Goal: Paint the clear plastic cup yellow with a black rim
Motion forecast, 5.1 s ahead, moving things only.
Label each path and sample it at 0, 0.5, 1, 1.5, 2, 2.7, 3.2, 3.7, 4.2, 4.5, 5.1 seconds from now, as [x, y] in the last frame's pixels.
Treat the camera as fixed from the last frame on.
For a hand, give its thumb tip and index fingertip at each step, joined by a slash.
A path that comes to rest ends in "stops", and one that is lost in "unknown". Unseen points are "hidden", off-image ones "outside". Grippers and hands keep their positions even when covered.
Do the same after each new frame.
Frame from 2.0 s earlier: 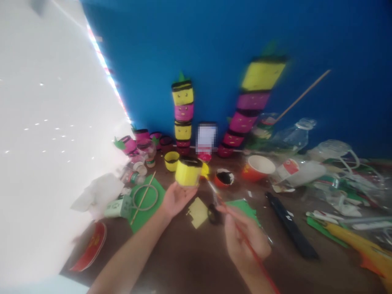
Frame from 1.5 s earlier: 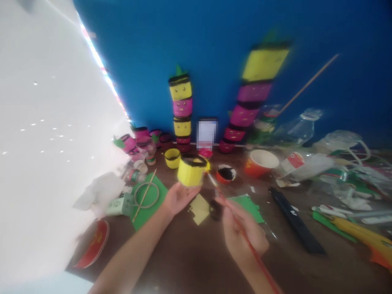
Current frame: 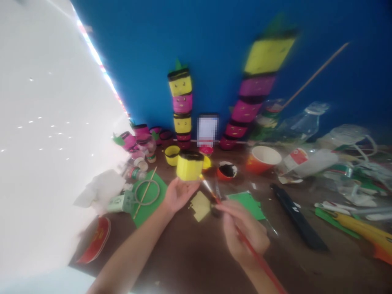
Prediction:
right hand: [226, 212]/[220, 208] [219, 213]/[213, 207] [220, 214]/[214, 210] [222, 213]/[216, 207] [224, 214]/[218, 211] [228, 212]/[223, 204] [228, 212]/[222, 206] [228, 212]/[224, 205] [227, 207]/[224, 201] [222, 212]/[220, 208] [221, 213]/[218, 209]

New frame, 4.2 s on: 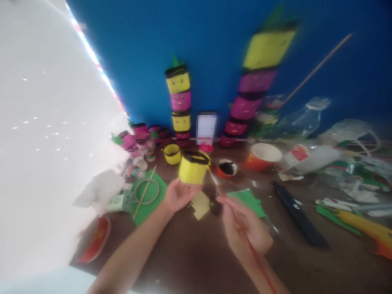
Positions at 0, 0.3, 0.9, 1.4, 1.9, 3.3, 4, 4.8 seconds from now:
long red paintbrush: [242, 228] [239, 235] [238, 234] [236, 239] [237, 233] [238, 236] [240, 237] [238, 233]
right hand: [226, 206]/[223, 199] [222, 211]/[219, 207] [220, 211]/[217, 207] [219, 214]/[216, 212] [222, 212]/[219, 209] [223, 212]/[221, 210] [224, 213]/[221, 211] [223, 210]/[218, 205]

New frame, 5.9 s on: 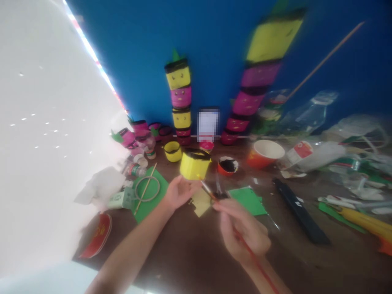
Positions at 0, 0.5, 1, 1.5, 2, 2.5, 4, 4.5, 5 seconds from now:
long red paintbrush: [239, 235] [239, 236] [238, 232] [242, 229] [242, 228] [237, 233] [240, 237] [240, 237] [258, 220]
right hand: [224, 211]/[218, 209] [224, 212]/[220, 209] [224, 211]/[219, 209] [228, 205]/[224, 199] [226, 203]/[222, 196] [221, 207]/[215, 203] [222, 211]/[216, 210] [221, 212]/[216, 210] [230, 201]/[227, 198]

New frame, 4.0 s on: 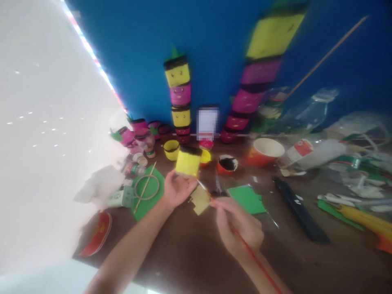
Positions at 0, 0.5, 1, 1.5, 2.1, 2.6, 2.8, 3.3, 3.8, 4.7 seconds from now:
long red paintbrush: [239, 235] [239, 235] [257, 218] [256, 217] [256, 218] [257, 217] [255, 218] [257, 219] [254, 219] [249, 226]
right hand: [221, 210]/[215, 208] [220, 211]/[216, 208] [230, 199]/[226, 197] [228, 200]/[225, 197] [227, 199]/[225, 197] [232, 198]/[228, 196] [228, 199]/[225, 196] [230, 199]/[227, 196] [229, 200]/[226, 198] [228, 202]/[222, 202]

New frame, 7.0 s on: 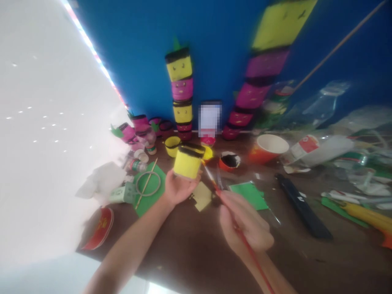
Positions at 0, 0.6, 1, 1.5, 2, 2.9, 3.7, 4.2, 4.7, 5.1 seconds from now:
long red paintbrush: [237, 226] [236, 232] [238, 226] [236, 233] [239, 235] [235, 231] [235, 236] [257, 224] [271, 222] [273, 224]
left hand: [177, 167]/[194, 163] [177, 168]/[193, 162] [177, 168]/[195, 163] [176, 167]/[193, 163] [176, 166]/[194, 163] [177, 167]/[196, 167] [177, 167]/[195, 166] [177, 168]/[194, 164] [181, 169]/[189, 159] [170, 166]/[185, 158]
right hand: [223, 206]/[220, 197] [222, 210]/[217, 203] [224, 207]/[219, 199] [221, 212]/[216, 205] [224, 213]/[218, 207] [221, 211]/[216, 203] [219, 217]/[213, 212] [250, 205]/[245, 187] [260, 189]/[247, 181] [258, 188]/[245, 182]

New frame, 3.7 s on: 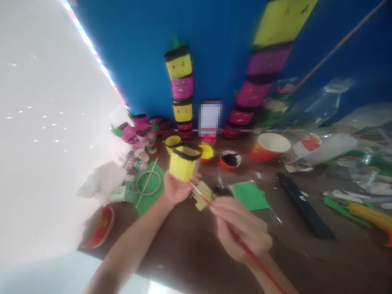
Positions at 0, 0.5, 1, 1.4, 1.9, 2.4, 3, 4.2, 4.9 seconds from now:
yellow-painted plastic cup with black rim: [185, 163] [188, 162] [196, 162] [186, 159] [181, 158] [185, 162] [203, 181] [189, 165] [182, 153]
long red paintbrush: [235, 236] [257, 223] [272, 222] [274, 224] [269, 221] [244, 225] [239, 238] [250, 226] [253, 157]
left hand: [178, 167]/[195, 165] [177, 168]/[194, 164] [181, 169]/[190, 158] [171, 165]/[185, 158] [166, 165]/[183, 157] [165, 166]/[191, 164] [174, 180]/[214, 181] [174, 172]/[196, 167] [168, 160]/[188, 156]
right hand: [220, 216]/[213, 211] [251, 205]/[245, 186] [261, 188]/[248, 180] [259, 188]/[245, 181] [250, 187]/[238, 182] [227, 195]/[220, 185] [207, 201]/[218, 184] [228, 194]/[228, 179] [219, 154]/[219, 156]

